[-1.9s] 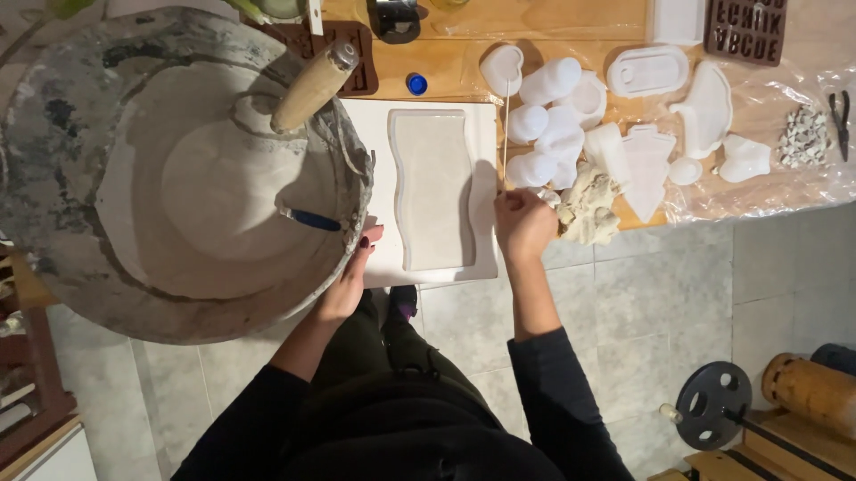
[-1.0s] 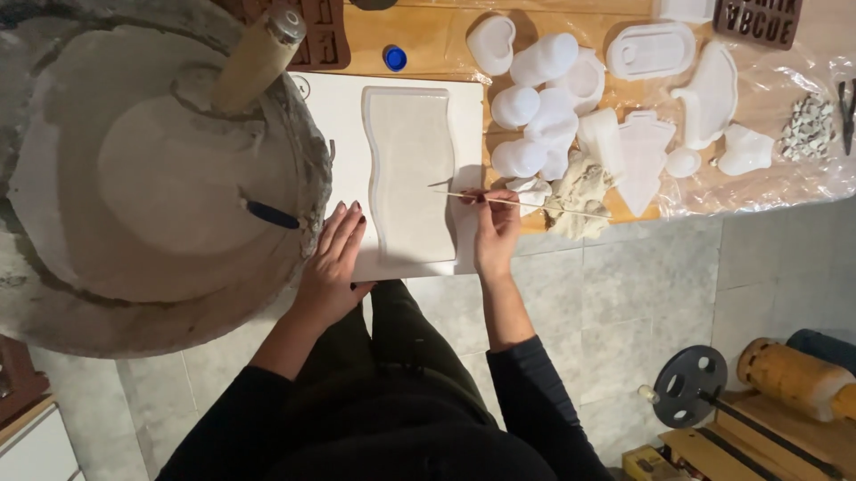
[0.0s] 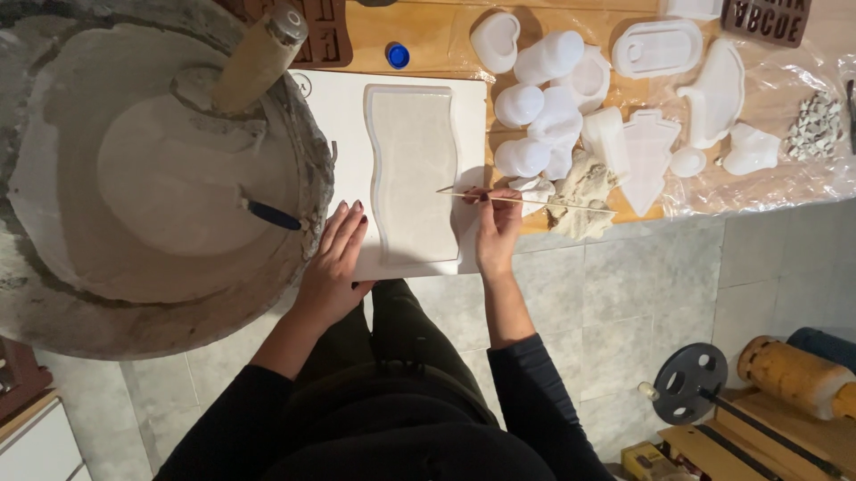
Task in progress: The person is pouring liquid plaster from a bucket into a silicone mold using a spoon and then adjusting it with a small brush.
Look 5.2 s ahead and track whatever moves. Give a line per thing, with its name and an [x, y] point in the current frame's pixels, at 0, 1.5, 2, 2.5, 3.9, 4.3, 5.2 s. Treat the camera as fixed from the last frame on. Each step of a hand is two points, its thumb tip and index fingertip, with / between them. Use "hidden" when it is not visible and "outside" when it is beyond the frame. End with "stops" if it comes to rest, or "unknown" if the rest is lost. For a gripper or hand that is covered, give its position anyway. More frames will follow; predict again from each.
thin wooden skewer: [527, 202] [524, 195] [513, 193] [511, 191] [511, 189] [512, 188] [478, 186]
right hand: [485, 198]/[490, 194] [481, 191]/[486, 188] [472, 193]/[477, 188] [461, 193]/[467, 189] [466, 192]/[472, 187] [465, 191]/[471, 187] [437, 191]/[439, 185]

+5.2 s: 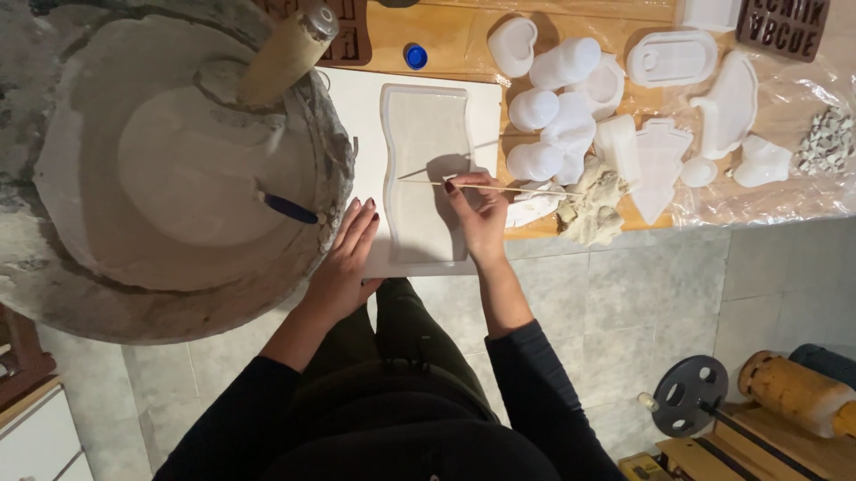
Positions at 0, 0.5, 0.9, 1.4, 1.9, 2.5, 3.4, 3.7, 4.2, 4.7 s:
thin wooden skewer: [491, 187] [493, 187] [547, 211] [547, 215] [544, 214] [542, 212] [509, 168] [504, 157] hidden hidden
left hand: [384, 274]/[377, 216] [381, 274]/[376, 216] [381, 274]/[375, 216] [385, 273]/[377, 214] [382, 273]/[376, 214] [383, 275]/[377, 214] [384, 268]/[377, 215] [380, 275]/[377, 217] [369, 293]/[364, 233] [382, 280]/[372, 224]
right hand: [450, 190]/[452, 184] [453, 189]/[454, 183] [504, 196]/[508, 192] [503, 201]/[509, 198] [500, 200]/[504, 196] [503, 195]/[507, 193] [502, 232]/[507, 219] [503, 224]/[507, 213] [533, 275]/[476, 257] [506, 267]/[480, 267]

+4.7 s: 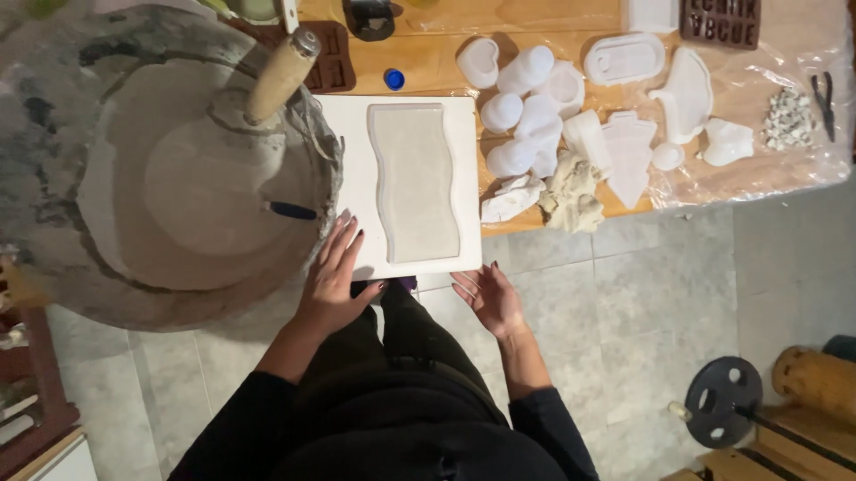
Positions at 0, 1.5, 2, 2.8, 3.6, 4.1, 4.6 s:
left hand: [376, 282]/[361, 229] [404, 293]/[403, 255] [552, 238]/[567, 210] [490, 295]/[495, 270] [309, 264]/[320, 256] [343, 246]/[346, 237] [372, 237]/[379, 232]
right hand: [496, 263]/[472, 266] [482, 267]/[470, 270] [523, 285]/[513, 280] [510, 265]/[475, 262] [475, 254]/[461, 249] [468, 274]/[460, 271] [465, 248]/[461, 252]

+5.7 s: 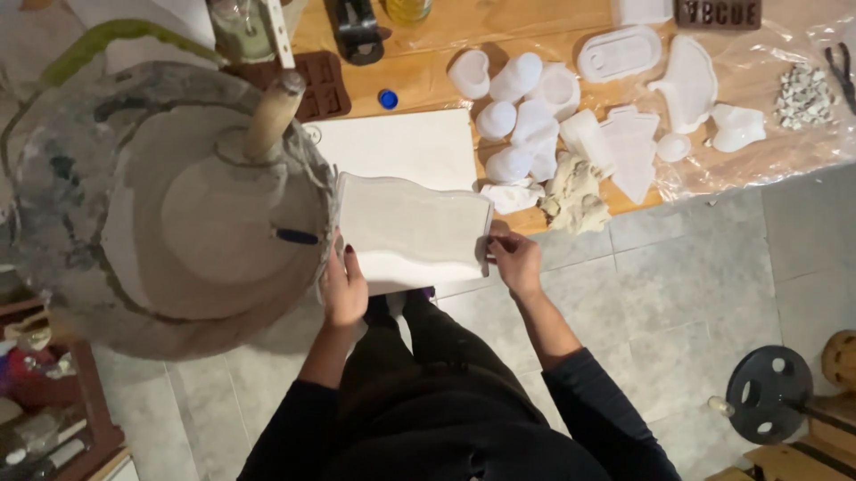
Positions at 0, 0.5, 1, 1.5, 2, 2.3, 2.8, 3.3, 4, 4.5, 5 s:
wavy rectangular silicone mold filled with plaster: [412, 226] [396, 237] [401, 237] [400, 238] [402, 239] [401, 238] [401, 238] [410, 250] [476, 291] [522, 299] [548, 312]
left hand: [350, 248]/[337, 228] [326, 288]/[321, 282] [326, 279]/[302, 266] [312, 287]/[294, 274] [314, 287]/[299, 275] [309, 288]/[295, 277] [310, 293]/[296, 279] [345, 312]/[349, 308] [442, 264]/[482, 266] [490, 273]/[531, 268] [512, 292]/[548, 278]
right hand: [493, 238]/[490, 234] [485, 240]/[480, 230] [482, 238]/[483, 236] [481, 239]/[484, 240] [482, 238]/[484, 237] [480, 240]/[485, 242] [481, 239]/[485, 241] [480, 289]/[478, 291] [540, 343]/[531, 321] [604, 325]/[562, 296] [647, 331]/[597, 299]

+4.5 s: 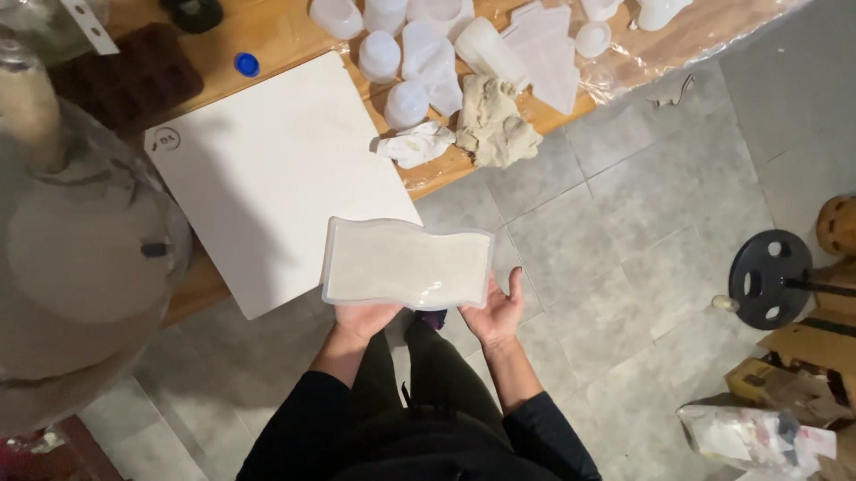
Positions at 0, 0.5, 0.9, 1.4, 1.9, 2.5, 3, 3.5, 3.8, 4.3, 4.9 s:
wavy rectangular silicone mold filled with plaster: [408, 265] [434, 270] [433, 280] [438, 287] [491, 220] outside outside outside stops
left hand: [349, 245]/[398, 227] [378, 259]/[423, 233] [370, 275]/[412, 245] [365, 284]/[405, 253] [424, 214]/[475, 177] outside outside outside outside outside outside
right hand: [521, 268]/[474, 250] [564, 263]/[508, 243] [562, 269]/[503, 254] [573, 268]/[512, 257] [659, 195]/[579, 183] outside outside outside outside outside outside

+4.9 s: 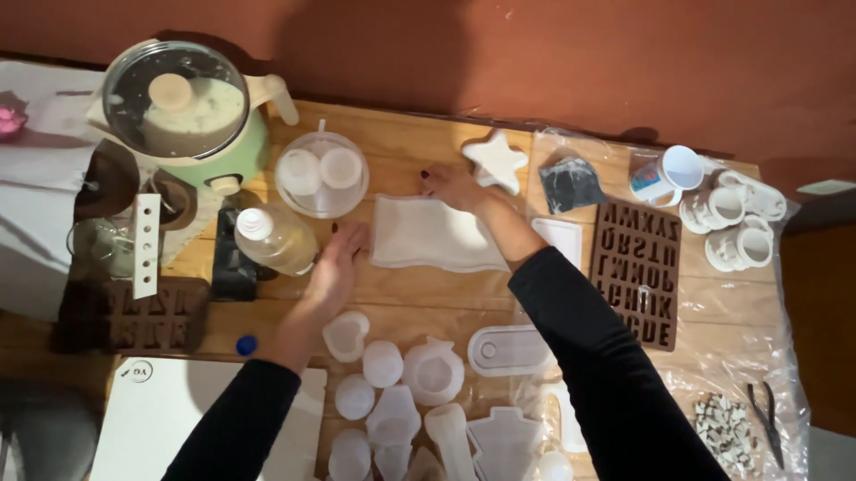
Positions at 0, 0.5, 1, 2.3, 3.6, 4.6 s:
left hand: [338, 232]/[359, 223] [334, 233]/[357, 224] [334, 236]/[357, 226] [333, 288]/[360, 279] [351, 258]/[367, 247] outside
right hand: [426, 177]/[424, 180] [446, 211]/[434, 199] [432, 214]/[419, 200] outside [522, 252]/[521, 226] outside

